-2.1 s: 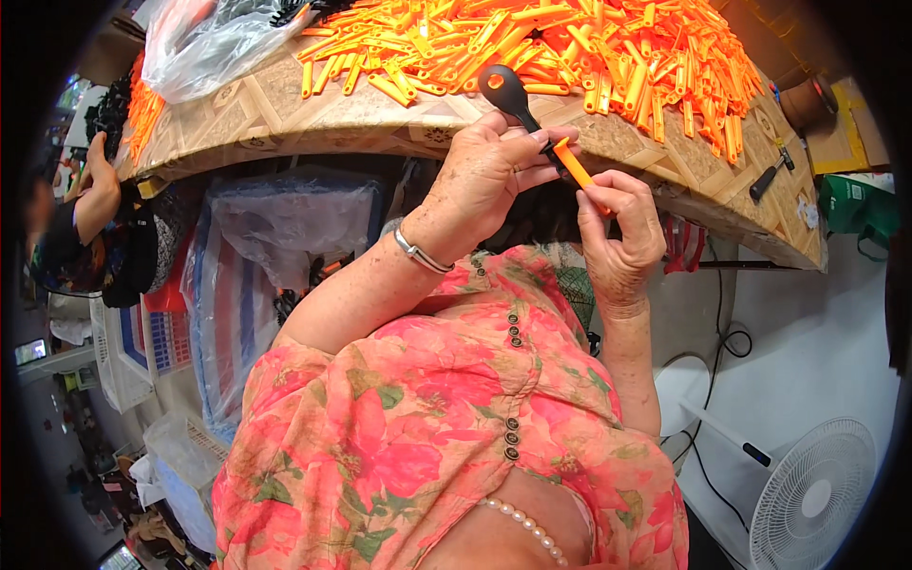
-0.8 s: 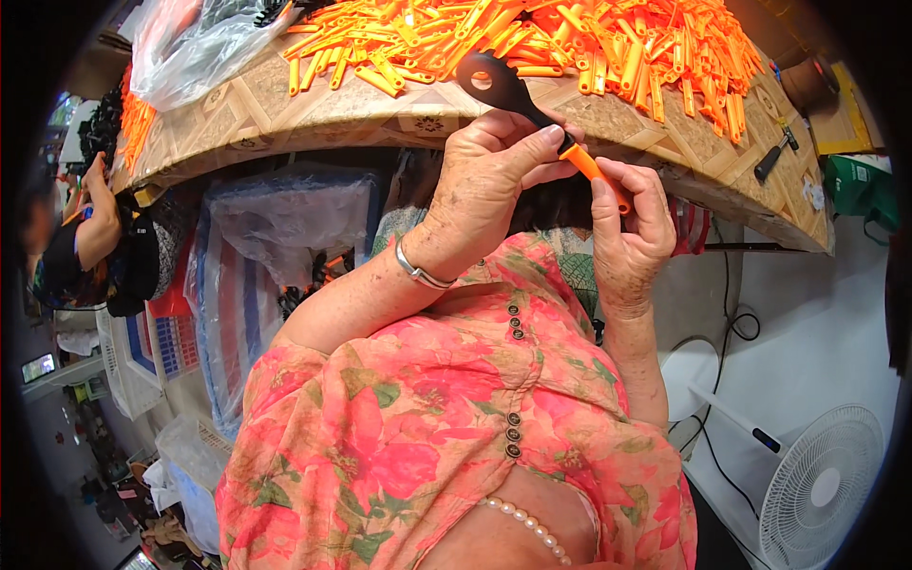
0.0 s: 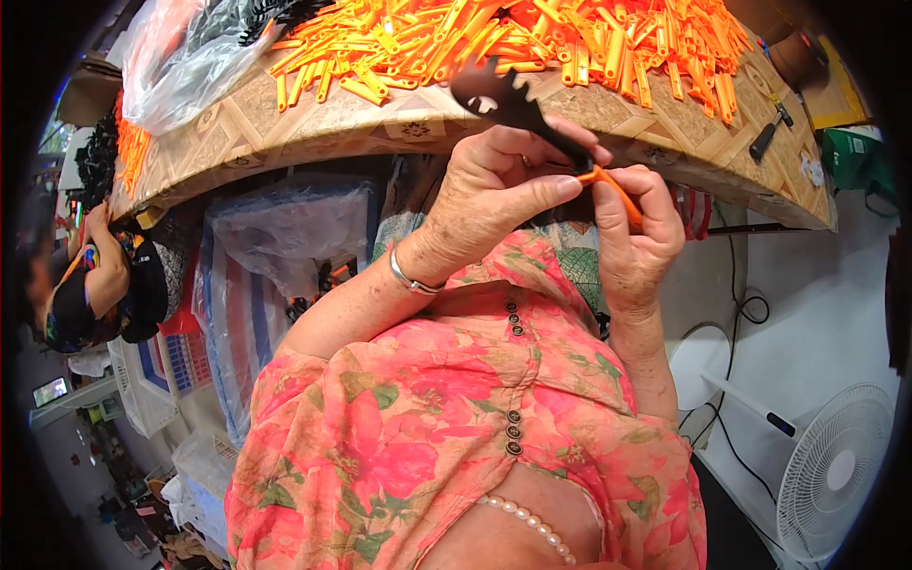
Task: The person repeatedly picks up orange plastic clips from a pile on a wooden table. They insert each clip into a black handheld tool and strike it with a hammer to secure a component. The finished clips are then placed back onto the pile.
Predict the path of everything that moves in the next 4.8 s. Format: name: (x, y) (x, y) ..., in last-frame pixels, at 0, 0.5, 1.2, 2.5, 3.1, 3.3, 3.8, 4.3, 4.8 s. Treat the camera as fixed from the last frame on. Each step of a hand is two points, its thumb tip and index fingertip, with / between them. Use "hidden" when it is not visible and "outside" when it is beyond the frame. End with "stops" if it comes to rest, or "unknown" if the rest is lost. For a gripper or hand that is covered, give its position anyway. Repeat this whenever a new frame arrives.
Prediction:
black plastic pasta server head: (510, 105) (535, 207) (551, 220) (522, 191) (502, 198) (505, 200) (514, 220) (502, 233) (496, 251)
orange plastic handle piece: (614, 192) (599, 215) (597, 228) (562, 137) (550, 111) (552, 109) (574, 131) (572, 143) (589, 178)
orange plastic handle piece: hidden hidden hidden hidden (649, 97) (662, 102) (588, 170) (594, 160) (576, 204)
left hand: (571, 187)/(586, 147) (518, 222)/(541, 187) (547, 237)/(544, 215) (528, 177)/(549, 174) (528, 154)/(546, 144) (528, 153)/(544, 142) (551, 169)/(567, 163) (549, 180)/(562, 181) (556, 216)/(565, 216)
right hand: (594, 182)/(602, 181) (583, 216)/(593, 208) (573, 226)/(585, 222) (621, 139)/(628, 109) (670, 122)/(672, 114) (674, 129)/(679, 124) (594, 173)/(603, 157) (608, 173)/(595, 144) (590, 210)/(573, 188)

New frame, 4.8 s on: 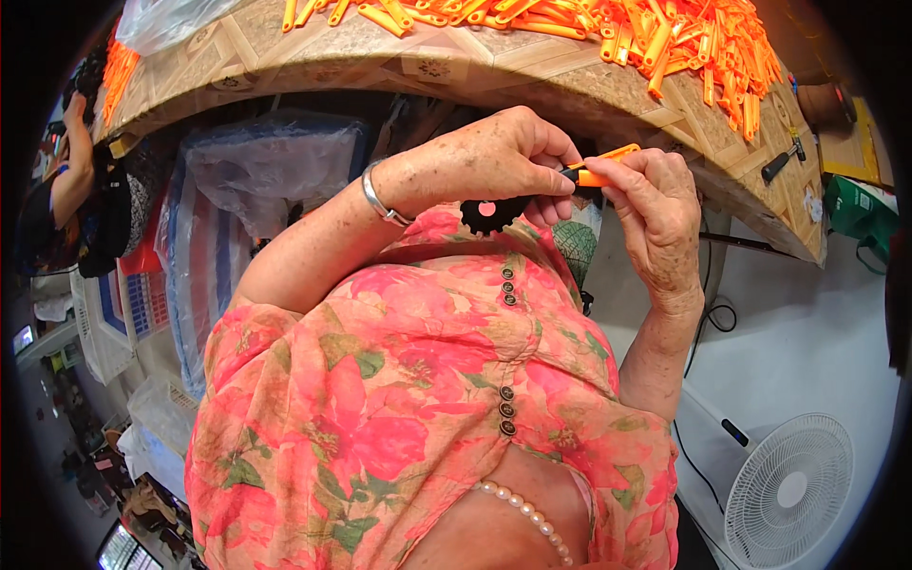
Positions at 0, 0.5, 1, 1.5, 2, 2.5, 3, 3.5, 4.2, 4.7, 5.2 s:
black plastic pasta server head: (499, 211) (484, 228) (507, 204) (529, 180) (552, 157) (494, 152) (503, 135) (514, 143) (521, 147) stops
orange plastic handle piece: (613, 155) (616, 185) (623, 198) (585, 199) (576, 159) (560, 70) (562, 61) stops
orange plastic handle piece: (596, 178) (613, 196) (619, 207) (586, 204) (576, 155) (560, 69) (563, 60) stops
small hammer with black grip: (782, 160) (782, 160) (782, 160) (782, 160) (782, 160) (782, 160) (783, 154) (711, 139) (623, 128) (604, 128) (634, 117)
left hand: (571, 186)/(578, 188) (570, 207)/(566, 208) (570, 208)/(575, 205) (554, 207)/(546, 194) (544, 170)/(576, 140) (532, 112)/(546, 106) (533, 103)/(549, 100) (545, 104)/(558, 105) stops
right hand: (608, 187)/(596, 161) (596, 210)/(588, 176) (595, 216)/(603, 181) (584, 210)/(595, 199) (601, 163)/(595, 141) (639, 90)/(639, 66) (753, 148)/(764, 157) (708, 196)/(717, 157) (638, 205)/(642, 150) (629, 197)/(630, 143) (636, 194)/(641, 143)

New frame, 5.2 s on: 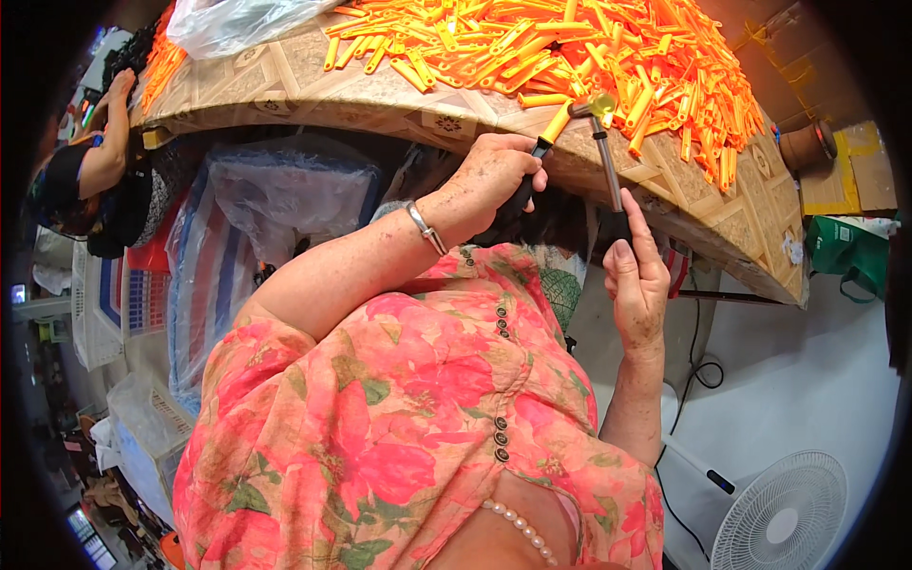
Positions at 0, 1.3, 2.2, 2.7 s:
small hammer with black grip: (610, 171) (766, 219) (759, 211) (769, 210)
orange plastic handle piece: hidden hidden (431, 17) (582, 121)
left hand: (541, 163)/(552, 163) (258, 212)/(266, 209) (441, 29)/(431, 14) (557, 124)/(566, 136)
right hand: (613, 241)/(619, 196) (757, 213)/(769, 210) (741, 212)/(761, 209) (612, 164)/(612, 140)

